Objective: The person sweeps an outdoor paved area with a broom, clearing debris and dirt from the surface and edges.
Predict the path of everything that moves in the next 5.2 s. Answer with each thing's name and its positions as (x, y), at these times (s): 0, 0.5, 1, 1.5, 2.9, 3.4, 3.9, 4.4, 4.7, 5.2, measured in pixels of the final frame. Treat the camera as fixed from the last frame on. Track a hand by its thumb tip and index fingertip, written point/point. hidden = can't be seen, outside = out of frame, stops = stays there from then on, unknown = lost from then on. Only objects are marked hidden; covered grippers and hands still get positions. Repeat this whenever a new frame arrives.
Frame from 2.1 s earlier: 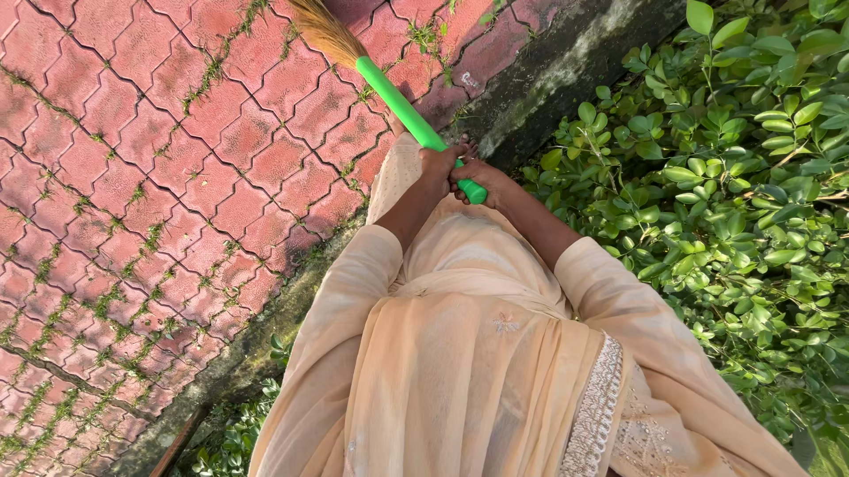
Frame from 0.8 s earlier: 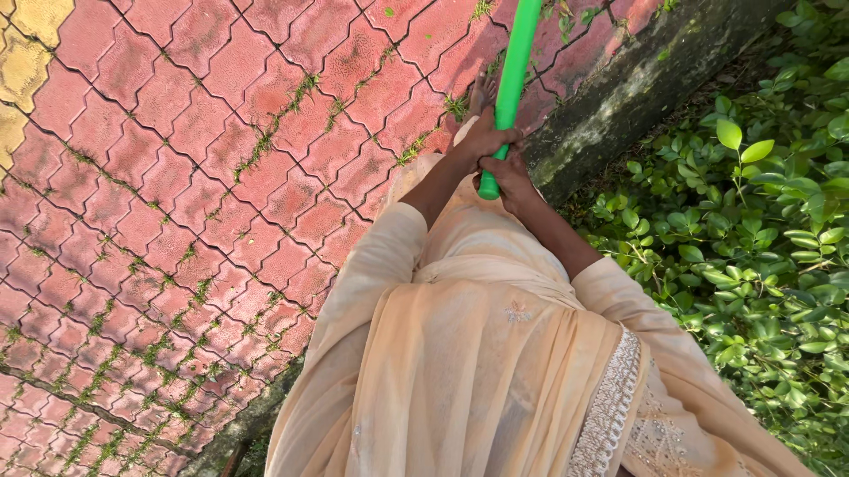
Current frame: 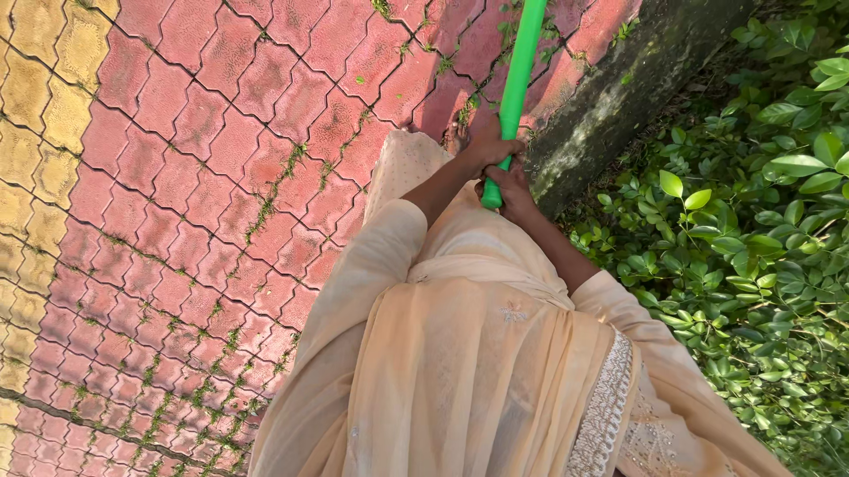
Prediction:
grass broom with green handle: (521, 64) outside outside outside outside outside outside (423, 100) outside (428, 64)
left hand: (521, 144)/(501, 127) (487, 102)/(471, 104) (449, 16)/(429, 13) (489, 6)/outside outside outside outside (339, 89)/(332, 85) (385, 50)/(374, 48) (346, 73)/(340, 66)
right hand: (486, 170)/(492, 159) (462, 107)/(457, 113) (410, 46)/(415, 43) outside outside outside outside (331, 50)/(328, 54) (339, 9)/(350, 22) (327, 17)/(328, 25)

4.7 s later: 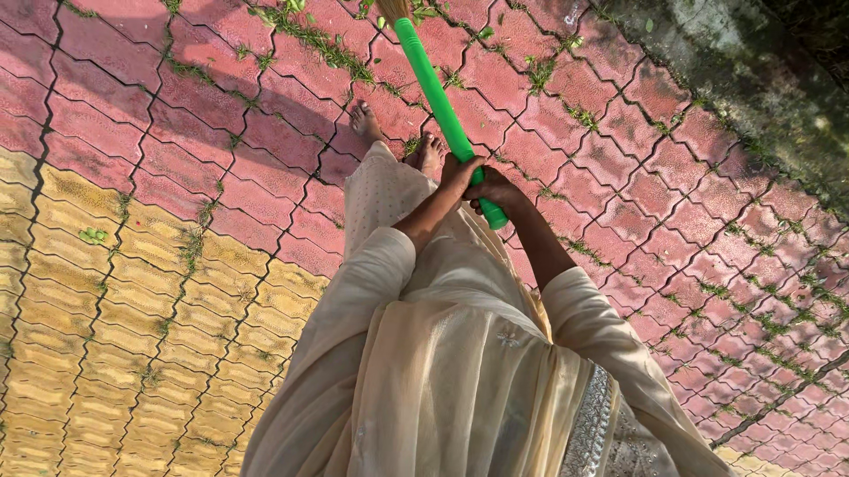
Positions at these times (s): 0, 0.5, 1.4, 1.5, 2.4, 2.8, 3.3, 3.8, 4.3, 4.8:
grass broom with green handle: (428, 80) (493, 113) (441, 126) (402, 117) (379, 88) (481, 96) (399, 81) (369, 139) (331, 123) (254, 105)
left hand: (486, 156)/(480, 164) (505, 190)/(495, 193) (466, 185)/(461, 193) (446, 178)/(441, 185) (438, 164)/(432, 146) (488, 166)/(472, 164) (461, 150)/(441, 145) (403, 202)/(401, 209) (370, 189)/(359, 180) (316, 155)/(316, 160)
right hand: (463, 196)/(468, 187) (463, 204)/(466, 202) (432, 210)/(433, 210) (425, 214)/(429, 212) (423, 216)/(425, 202) (445, 192)/(449, 190) (449, 200)/(452, 174) (382, 235)/(382, 234) (334, 233)/(337, 223) (312, 203)/(312, 196)

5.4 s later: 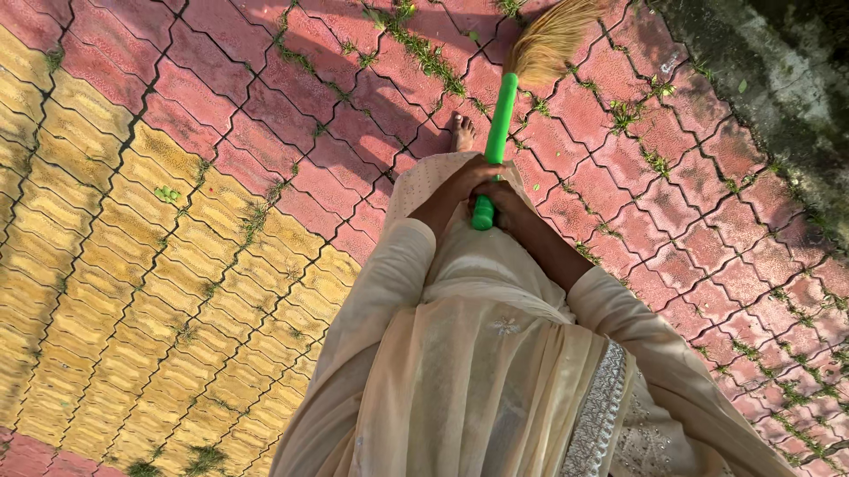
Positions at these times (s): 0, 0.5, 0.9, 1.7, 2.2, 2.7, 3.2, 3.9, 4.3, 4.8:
grass broom with green handle: (505, 101) (499, 60) (484, 47) outside outside outside outside outside outside outside
left hand: (515, 163)/(509, 162) (518, 132)/(497, 124) (502, 118)/(490, 117) (507, 61)/(489, 73) (598, 15)/(567, 18) outside outside outside outside outside
right hand: (472, 190)/(473, 187) (490, 175)/(497, 159) (465, 154)/(465, 153) (471, 107)/(471, 107) (566, 57)/(568, 48) (544, 33)/(541, 27) (554, 6)/(551, 12) outside outside outside

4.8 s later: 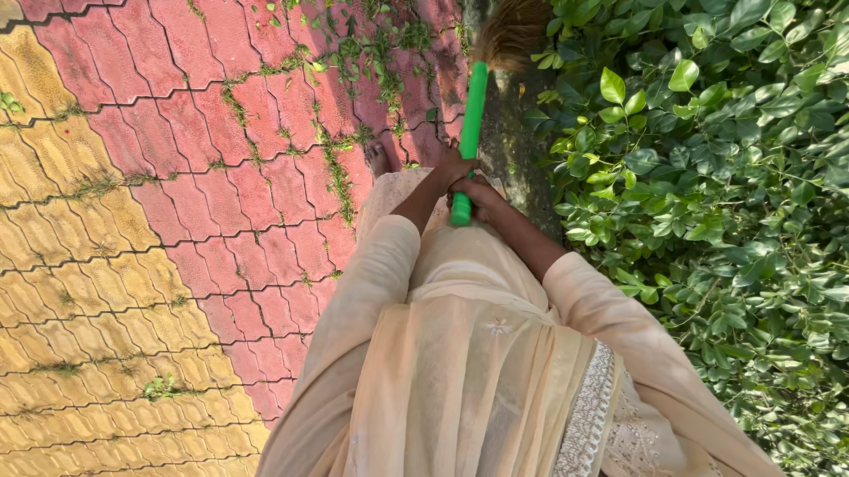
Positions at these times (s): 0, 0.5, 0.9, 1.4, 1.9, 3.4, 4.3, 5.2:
grass broom with green handle: (476, 93) (482, 60) (399, 95) (441, 137) (434, 187) (461, 104) (416, 64) (385, 73)
left hand: (484, 162)/(464, 153) (500, 136)/(481, 128) (448, 143)/(433, 145) (471, 203)/(450, 197) (476, 212)/(450, 204) (528, 139)/(505, 144) (498, 110)/(485, 116) (455, 122)/(436, 119)
right hand: (451, 188)/(449, 186) (479, 181)/(481, 166) (447, 183)/(445, 177) (451, 248)/(451, 243) (483, 260)/(478, 243) (517, 174)/(516, 172) (495, 156)/(487, 147) (450, 170)/(444, 151)

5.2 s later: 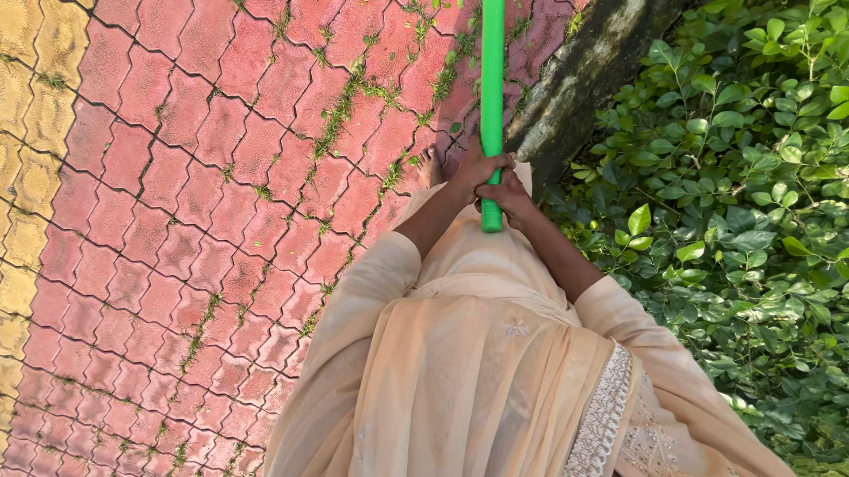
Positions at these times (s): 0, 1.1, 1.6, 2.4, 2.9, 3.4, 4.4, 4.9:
grass broom with green handle: (492, 77) (406, 20) outside outside (359, 15) outside outside outside
left hand: (508, 159)/(493, 144) (502, 93)/(494, 100) (572, 61)/(547, 46) (522, 33)/(501, 21) (467, 63)/(444, 80) (469, 5)/outside outside outside
right hand: (477, 190)/(481, 172) (498, 120)/(494, 118) (538, 87)/(541, 78) (486, 54)/(492, 46) (461, 62)/(459, 69) (438, 37)/(440, 24) outside outside

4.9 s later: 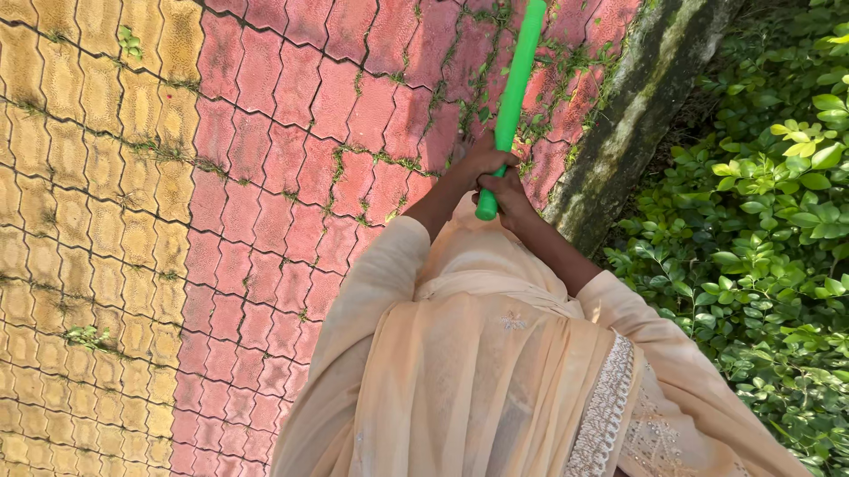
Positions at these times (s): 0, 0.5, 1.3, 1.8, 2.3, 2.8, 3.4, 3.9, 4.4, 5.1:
grass broom with green handle: (520, 73) (435, 61) outside (552, 68) (414, 193) (418, 182) (419, 174) (420, 214) (402, 268) (399, 266)
left hand: (514, 160)/(499, 140) (500, 130)/(488, 139) (468, 95)/(450, 98) (449, 155)/(456, 132) (351, 220)/(349, 213) (334, 204)/(346, 181) (322, 218)/(331, 192) (362, 242)/(359, 233) (346, 258)/(347, 252) (334, 260)/(345, 244)
right hand: (480, 181)/(487, 169) (482, 148)/(477, 154) (435, 94)/(429, 99) (411, 134)/(420, 131) (331, 184)/(329, 186) (299, 174)/(311, 182) (282, 197)/(299, 200) (335, 226)/(339, 224) (343, 229)/(349, 232) (320, 239)/(328, 240)

